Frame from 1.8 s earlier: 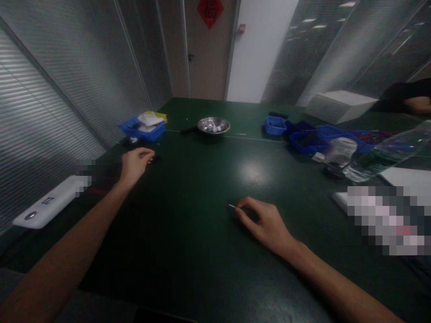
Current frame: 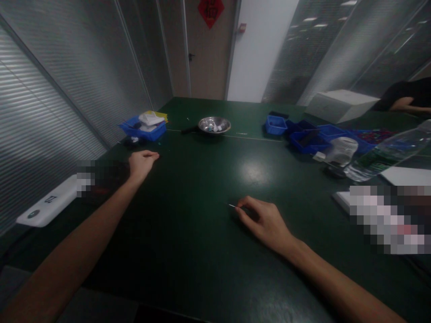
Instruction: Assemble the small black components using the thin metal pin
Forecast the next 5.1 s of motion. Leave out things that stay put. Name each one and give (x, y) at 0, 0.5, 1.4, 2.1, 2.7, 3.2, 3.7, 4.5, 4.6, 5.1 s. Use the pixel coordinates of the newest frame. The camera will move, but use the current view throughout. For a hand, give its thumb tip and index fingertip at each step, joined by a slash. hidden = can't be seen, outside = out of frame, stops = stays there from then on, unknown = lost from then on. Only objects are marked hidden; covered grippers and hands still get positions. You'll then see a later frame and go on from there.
small black component: hidden hidden (210, 203) (214, 204) (177, 164) (156, 157) (156, 157) (156, 157) (156, 157) hidden
left hand: (158, 156)/(157, 154) (158, 156)/(157, 154) (216, 205)/(224, 197) (222, 214)/(231, 196) (175, 168)/(179, 157) (151, 161)/(148, 161) (152, 154)/(152, 152) (157, 157)/(158, 154) stops

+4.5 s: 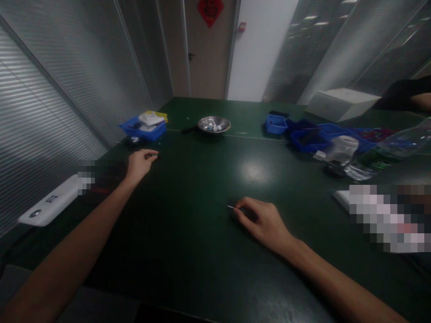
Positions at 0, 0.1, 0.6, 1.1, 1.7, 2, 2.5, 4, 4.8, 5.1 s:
small black component: (156, 157) (156, 157) hidden hidden (219, 206) (218, 206) (219, 208) (160, 158) (160, 158) (170, 166)
left hand: (157, 157)/(158, 154) (157, 157)/(158, 153) (159, 158)/(157, 155) (156, 158)/(156, 154) (222, 210)/(234, 196) (220, 213)/(233, 194) (223, 216)/(237, 196) (156, 162)/(154, 162) (162, 155)/(163, 153) (162, 156)/(161, 154)

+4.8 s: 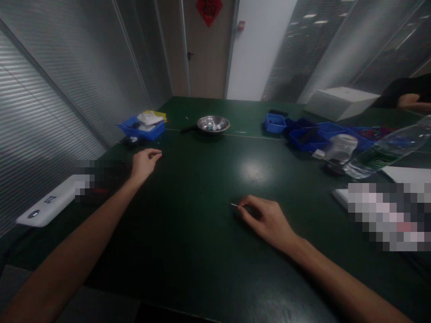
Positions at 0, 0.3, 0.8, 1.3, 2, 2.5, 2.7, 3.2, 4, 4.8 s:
thin metal pin: (235, 205) (235, 205) (235, 205) (233, 208) (225, 210) (231, 214) (226, 211) (235, 208) stops
small black component: (159, 157) (169, 165) (191, 183) (222, 209) (217, 210) (221, 212) (219, 210) (185, 170) (158, 156) (158, 156)
left hand: (161, 155)/(162, 153) (161, 156)/(160, 153) (161, 157)/(160, 154) (224, 212)/(225, 209) (227, 219)/(234, 206) (223, 219)/(236, 204) (224, 219)/(235, 205) (183, 174)/(191, 164) (150, 160)/(144, 161) (158, 155)/(158, 152)
right hand: (242, 210)/(240, 210) (241, 209)/(240, 210) (240, 209)/(239, 211) (240, 213)/(238, 214) (233, 214)/(231, 216) (238, 218)/(236, 220) (233, 215)/(231, 215) (242, 213)/(239, 214) stops

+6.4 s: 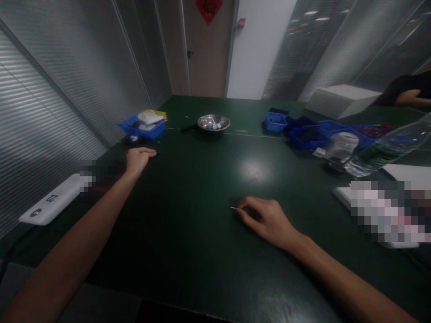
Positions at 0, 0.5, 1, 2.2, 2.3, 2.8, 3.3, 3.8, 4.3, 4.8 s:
small black component: hidden hidden hidden hidden hidden hidden hidden hidden (202, 182) (217, 209)
left hand: (155, 154)/(154, 151) (155, 155)/(155, 155) (154, 156)/(154, 154) (154, 156)/(155, 153) (153, 156)/(156, 153) (153, 156)/(153, 155) (152, 152)/(155, 151) (153, 153)/(155, 153) (202, 184)/(204, 178) (223, 216)/(233, 202)

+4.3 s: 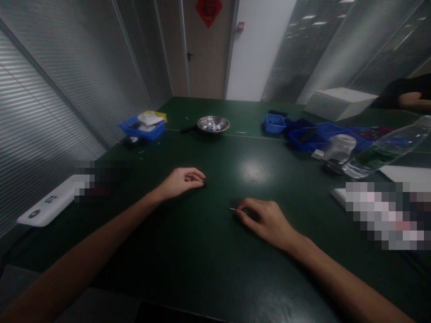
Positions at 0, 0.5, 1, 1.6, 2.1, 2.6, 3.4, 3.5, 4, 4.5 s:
small black component: (202, 183) (217, 210) (220, 210) (178, 163) (164, 159) stops
left hand: (201, 185)/(204, 179) (222, 217)/(233, 203) (226, 220)/(235, 202) (178, 167)/(181, 157) (154, 160)/(158, 158) (158, 156)/(158, 156) (164, 159)/(163, 156) (164, 160)/(163, 156) (170, 165)/(171, 163) (164, 158)/(166, 156)

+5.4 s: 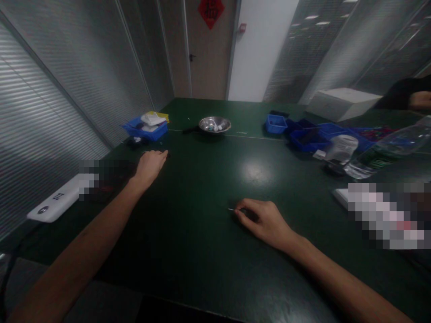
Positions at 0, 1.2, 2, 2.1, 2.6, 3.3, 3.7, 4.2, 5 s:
small black component: (167, 154) (216, 208) (203, 183) (183, 165) (162, 155) hidden hidden hidden hidden
tiny green piece: hidden (220, 208) (203, 202) (203, 202) (203, 202) hidden hidden hidden hidden
left hand: (167, 160)/(170, 156) (222, 215)/(229, 212) (198, 184)/(207, 183) (181, 167)/(186, 164) (199, 187)/(198, 183) (174, 160)/(171, 158) (163, 154)/(163, 151) stops

